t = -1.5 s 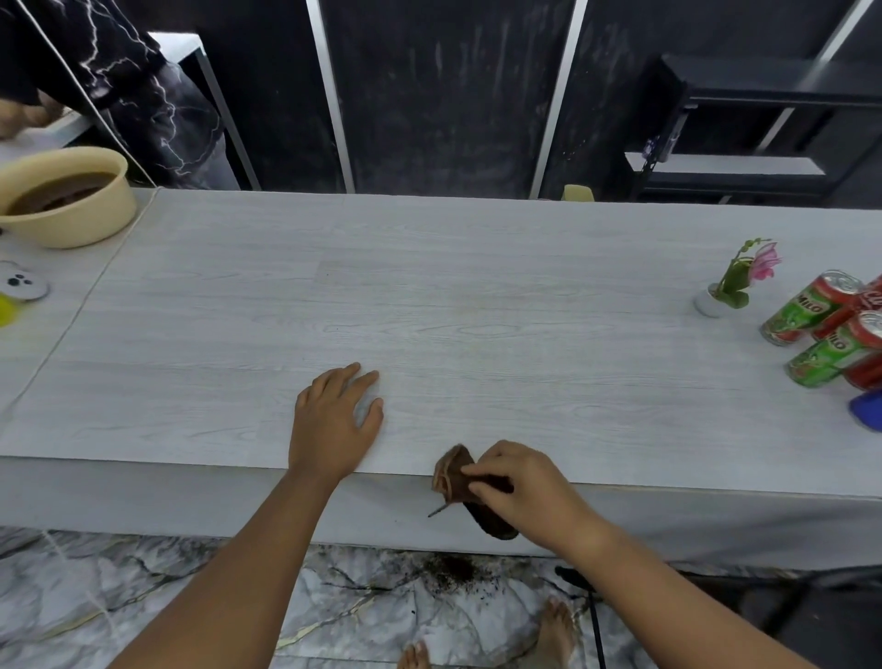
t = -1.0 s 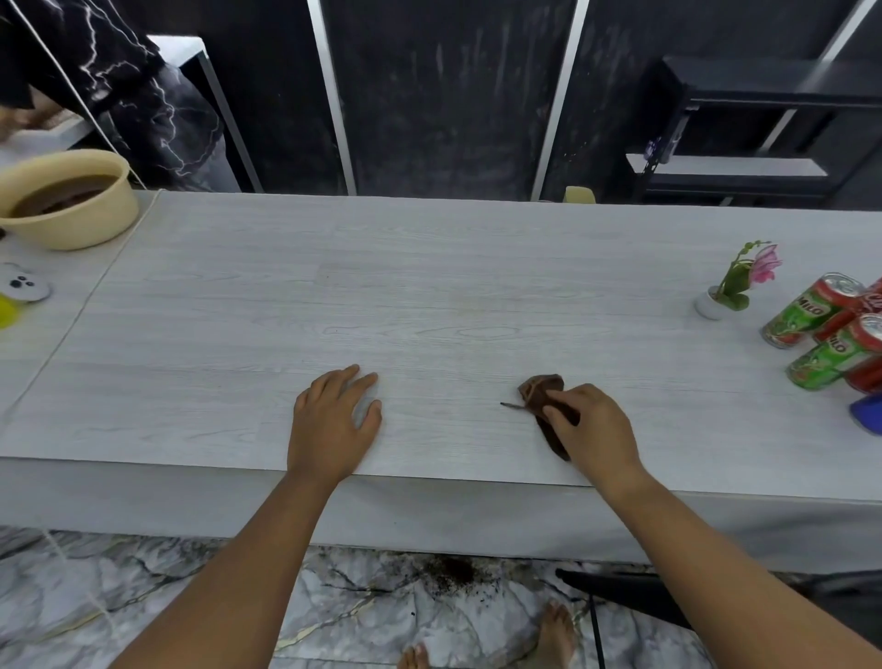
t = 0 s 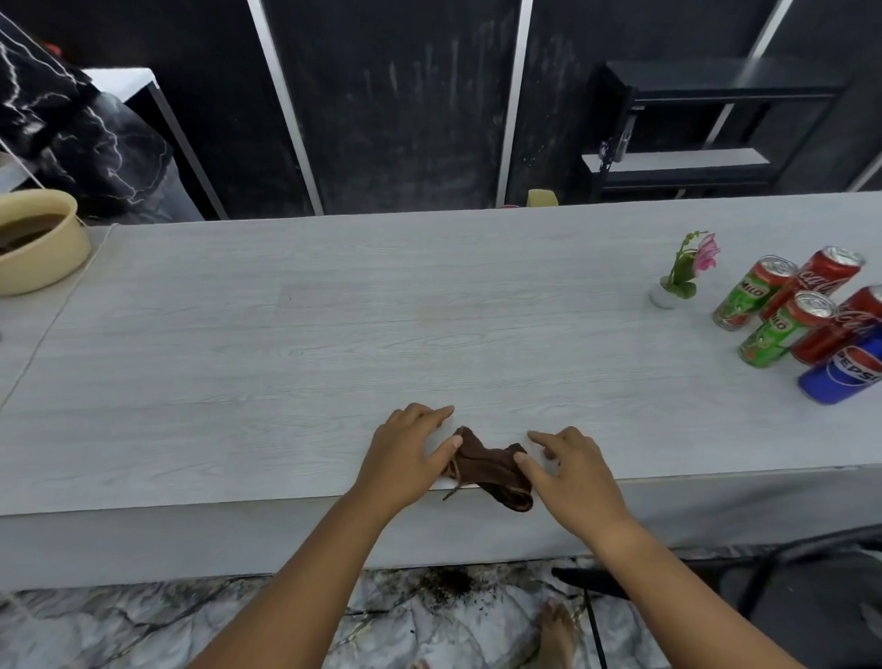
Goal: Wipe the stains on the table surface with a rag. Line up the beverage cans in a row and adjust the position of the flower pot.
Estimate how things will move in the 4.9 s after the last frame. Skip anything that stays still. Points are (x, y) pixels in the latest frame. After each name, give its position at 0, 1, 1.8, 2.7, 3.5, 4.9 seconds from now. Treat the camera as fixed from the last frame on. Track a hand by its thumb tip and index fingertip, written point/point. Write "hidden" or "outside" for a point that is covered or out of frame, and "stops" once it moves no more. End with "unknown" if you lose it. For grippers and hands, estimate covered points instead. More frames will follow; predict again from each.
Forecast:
brown rag: (491, 469) (518, 460) (837, 585) outside outside hidden
left hand: (456, 438)/(452, 409) (484, 429)/(483, 423) (788, 549)/(796, 526) outside outside (776, 361)/(759, 325)
right hand: (520, 455)/(528, 434) (539, 457)/(547, 443) (864, 597)/(861, 591) outside outside (815, 367)/(856, 357)

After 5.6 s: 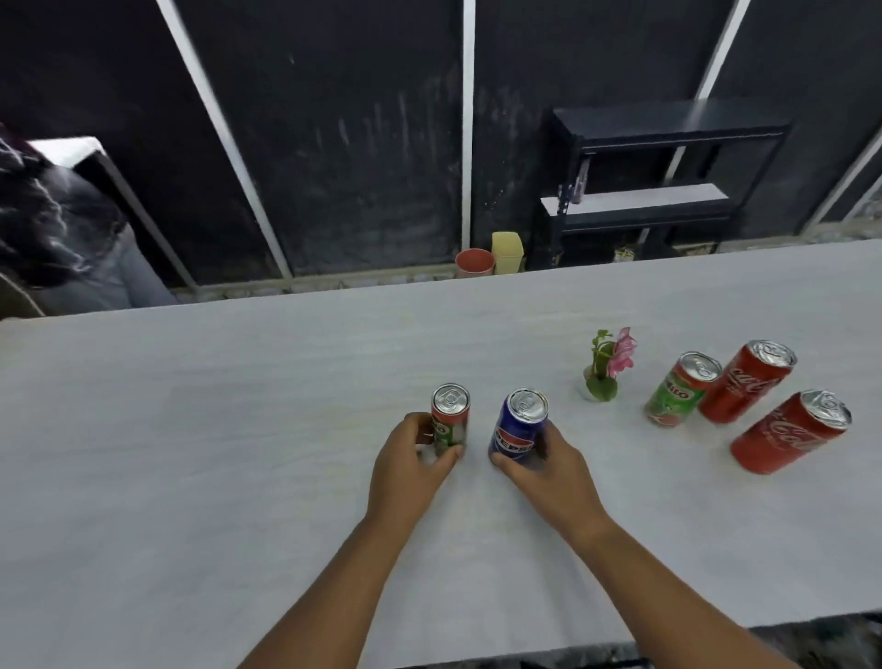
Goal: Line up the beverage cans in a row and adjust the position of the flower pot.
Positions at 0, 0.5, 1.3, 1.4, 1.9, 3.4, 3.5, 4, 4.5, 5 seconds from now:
green Milo can: (449, 419) (384, 417) (370, 411) stops
green Milo can: (681, 389) (681, 389) (681, 389) (681, 389) (681, 389) (686, 388) (686, 388) (603, 423) (485, 453) (342, 466)
blue Pepsi can: (518, 426) (441, 411) (428, 403) stops
red Coca-Cola can: (788, 432) (788, 432) (788, 432) (788, 432) (788, 432) (791, 430) (790, 431) (735, 442) (585, 445) (502, 422)
left hand: (462, 450)/(439, 426) (401, 450)/(379, 420) (394, 442)/(363, 420) (393, 444)/(362, 422) (395, 456)/(357, 427) (686, 424)/(661, 383) (684, 424)/(662, 391) (607, 460)/(584, 428) (495, 486)/(470, 456) (366, 494)/(338, 468)
right hand: (492, 459)/(513, 426) (431, 453)/(448, 413) (424, 444)/(440, 415) (423, 443)/(440, 414) (425, 450)/(441, 413) (747, 447)/(786, 445) (744, 448)/(783, 447) (696, 467)/(730, 454) (556, 477)/(582, 453) (482, 456)/(507, 425)

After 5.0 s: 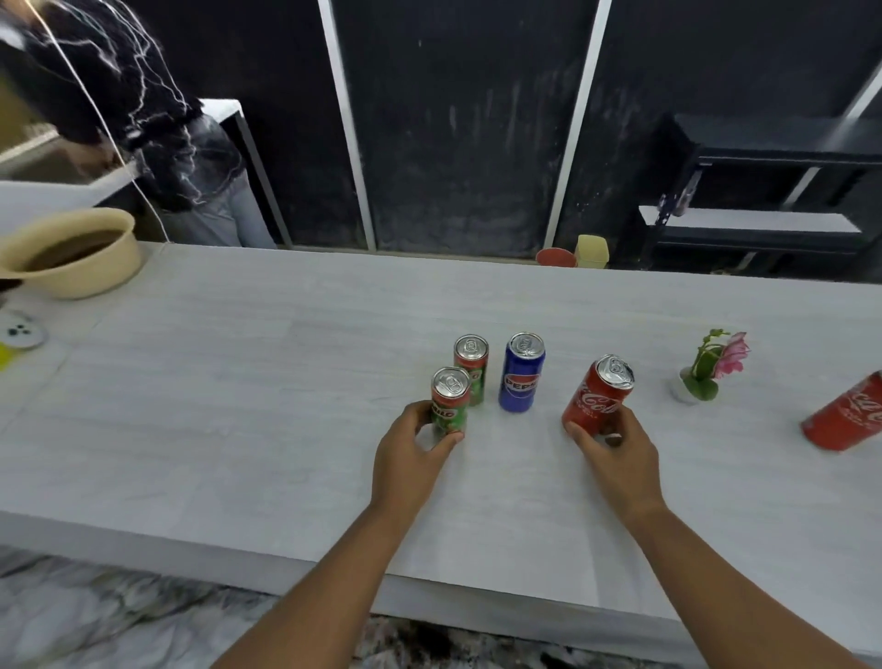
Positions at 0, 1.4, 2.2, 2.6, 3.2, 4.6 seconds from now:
green Milo can: (449, 403) (415, 364) stops
red Coca-Cola can: (598, 396) (572, 376) (582, 377) stops
red Coca-Cola can: (846, 415) (846, 415) (846, 415) (846, 415) (846, 415) (748, 426)
left hand: (462, 434)/(440, 406) (432, 393)/(406, 373) (430, 394)/(405, 374) (436, 395)/(411, 378) (588, 500)/(580, 467) (619, 497)/(613, 464)
right hand: (572, 425)/(598, 403) (555, 410)/(572, 385) (569, 412)/(587, 384) (570, 411)/(588, 383) (655, 460)/(684, 434) (716, 443)/(747, 423)

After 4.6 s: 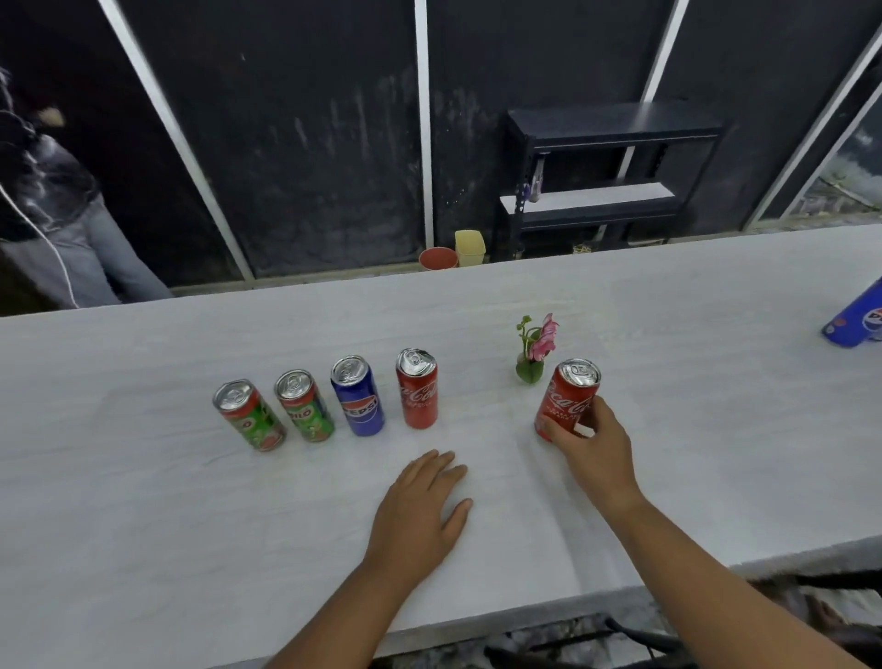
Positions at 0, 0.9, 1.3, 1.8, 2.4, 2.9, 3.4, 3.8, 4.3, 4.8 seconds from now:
red Coca-Cola can: (566, 399) (476, 384) stops
small white pot with pink flower: (533, 355) (533, 355) (533, 355) (533, 355) (533, 355) (533, 363) (536, 359) (541, 401) (477, 469) (372, 458)
left hand: (466, 499)/(462, 465) (394, 518)/(390, 483) (393, 518)/(390, 482) (389, 515)/(384, 480) (386, 511)/(379, 476) (388, 510)/(379, 474) (388, 510)/(380, 475) (378, 513)/(373, 479) (281, 553)/(280, 516) (281, 554)/(278, 517)
right hand: (541, 423)/(567, 396) (458, 413)/(476, 381) (470, 434)/(494, 387) (486, 482)/(488, 447) (522, 390)/(553, 367) (519, 383)/(536, 370) (521, 379)/(541, 370) (526, 426)/(551, 415) (458, 499)/(480, 481) (364, 490)/(387, 468)

